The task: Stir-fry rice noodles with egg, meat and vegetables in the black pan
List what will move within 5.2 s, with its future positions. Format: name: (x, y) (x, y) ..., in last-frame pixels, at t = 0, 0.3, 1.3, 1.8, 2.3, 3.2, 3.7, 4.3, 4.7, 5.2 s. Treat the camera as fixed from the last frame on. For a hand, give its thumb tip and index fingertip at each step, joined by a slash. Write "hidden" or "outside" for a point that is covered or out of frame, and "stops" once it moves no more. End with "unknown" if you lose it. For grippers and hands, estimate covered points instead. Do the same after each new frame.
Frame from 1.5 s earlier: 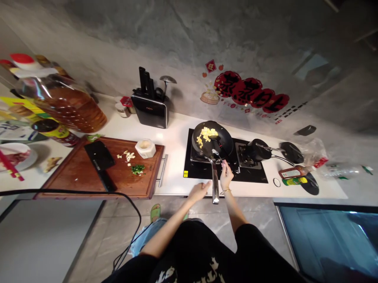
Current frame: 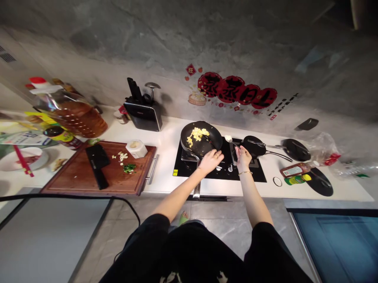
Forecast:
small metal spoon: (232, 141) (218, 143) (218, 141) (159, 134) (136, 143) (139, 140) stops
black spatula: hidden hidden hidden hidden hidden hidden hidden (176, 164) (98, 186) (86, 172)
left hand: (218, 157)/(222, 157) (195, 143)/(200, 138) (199, 157)/(204, 151) (213, 180)/(214, 178) (191, 177)/(194, 176) (157, 173)/(164, 170) (157, 175)/(164, 173) (84, 167)/(91, 161) (106, 152)/(113, 150) (121, 159)/(124, 158)
right hand: (241, 145)/(240, 146) (227, 143)/(224, 143) (226, 141)/(222, 142) (166, 128)/(166, 128) (132, 139)/(138, 138) (218, 163)/(219, 157) (221, 158)/(221, 151) (187, 194)/(191, 192) (102, 208)/(105, 214) (88, 185)/(89, 189)

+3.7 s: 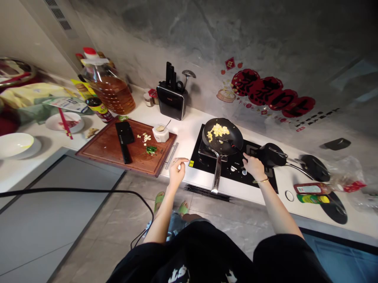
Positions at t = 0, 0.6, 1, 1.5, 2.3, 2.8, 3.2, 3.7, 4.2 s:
black spatula: hidden (204, 156) (132, 160) (123, 145) (133, 143) (137, 147) (139, 148) (142, 149) (144, 149)
black cleaver: (125, 138) (125, 138) (125, 138) (125, 138) (125, 138) (125, 138) (128, 139) (126, 130) (132, 133)
left hand: (182, 162)/(189, 162) (118, 140)/(124, 136) (134, 130)/(140, 129) (146, 139)/(148, 140) (144, 138)/(148, 141) (124, 130)/(120, 133) (124, 148)/(119, 150) (106, 137)/(104, 136) (113, 138)/(112, 136)
right hand: (244, 160)/(243, 153) (215, 187)/(216, 187) (138, 181)/(139, 188) (127, 158)/(128, 162) (144, 153)/(141, 155) (147, 160)/(145, 162) (150, 159)/(148, 161) (154, 161)/(152, 162) (157, 160)/(156, 162)

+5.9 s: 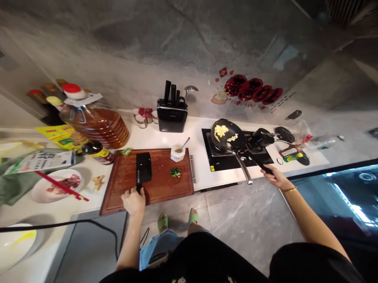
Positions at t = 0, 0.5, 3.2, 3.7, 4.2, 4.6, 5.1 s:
black spatula: (248, 153) (248, 152) (94, 209) (260, 165) (257, 147) stops
black cleaver: (143, 170) (142, 182) stops
green colander of vegetables: hidden hidden hidden hidden (222, 154) (242, 154) (248, 180)
left hand: (142, 188)/(136, 188) (183, 181)/(178, 173) unknown
right hand: (263, 165)/(266, 170) (260, 161)/(257, 156) (118, 265)/(124, 250) (270, 175)/(268, 166) (268, 150)/(263, 147) stops

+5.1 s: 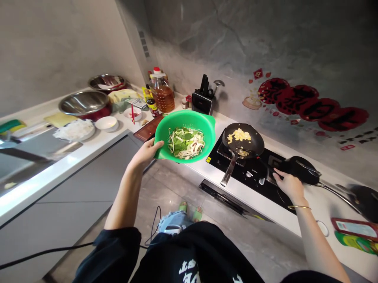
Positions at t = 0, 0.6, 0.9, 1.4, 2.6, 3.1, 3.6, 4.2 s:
black spatula: (263, 164) (264, 162) (265, 161) (265, 161) (240, 144) hidden hidden (156, 92)
green colander of vegetables: (185, 137) (175, 145) (166, 145) (178, 160) (159, 112) (177, 107) stops
pair of red chopsticks: (132, 113) (132, 113) (132, 113) (132, 113) (132, 113) (132, 113) (130, 113) (115, 112)
left hand: (165, 142)/(166, 142) (157, 154)/(157, 154) (149, 158)/(149, 157) (160, 166)/(160, 165) (148, 118)/(149, 117) (167, 106)/(169, 108) (126, 104)/(126, 107) (107, 116)/(110, 117)
right hand: (275, 174)/(276, 169) (276, 172)/(279, 168) (277, 171)/(279, 168) (276, 172)/(278, 168) (232, 173)/(232, 171) unknown

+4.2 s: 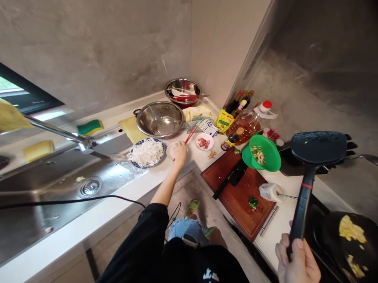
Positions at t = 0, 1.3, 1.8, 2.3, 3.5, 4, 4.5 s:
black spatula: (307, 186) (360, 240) outside outside outside outside outside
pair of red chopsticks: (189, 137) (181, 148) stops
shallow white bowl: (204, 142) hidden hidden hidden outside outside outside
raw meat slices: (203, 143) hidden hidden hidden (369, 279) stops
right hand: (295, 239)/(290, 227) outside outside outside outside outside outside

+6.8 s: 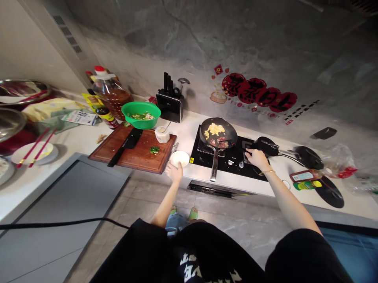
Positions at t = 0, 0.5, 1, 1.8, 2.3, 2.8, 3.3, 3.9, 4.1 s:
black spatula: (239, 146) (237, 145) (237, 145) (237, 146) (242, 144) (227, 144) (230, 141) (231, 141) (228, 140)
left hand: (183, 162)/(178, 162) (219, 169)/(219, 173) (218, 174)/(216, 176) stops
right hand: (246, 152)/(246, 149) (245, 149)/(243, 146) (245, 149)/(243, 145) (244, 150)/(242, 147) (252, 147)/(249, 146) (236, 148)/(234, 145) stops

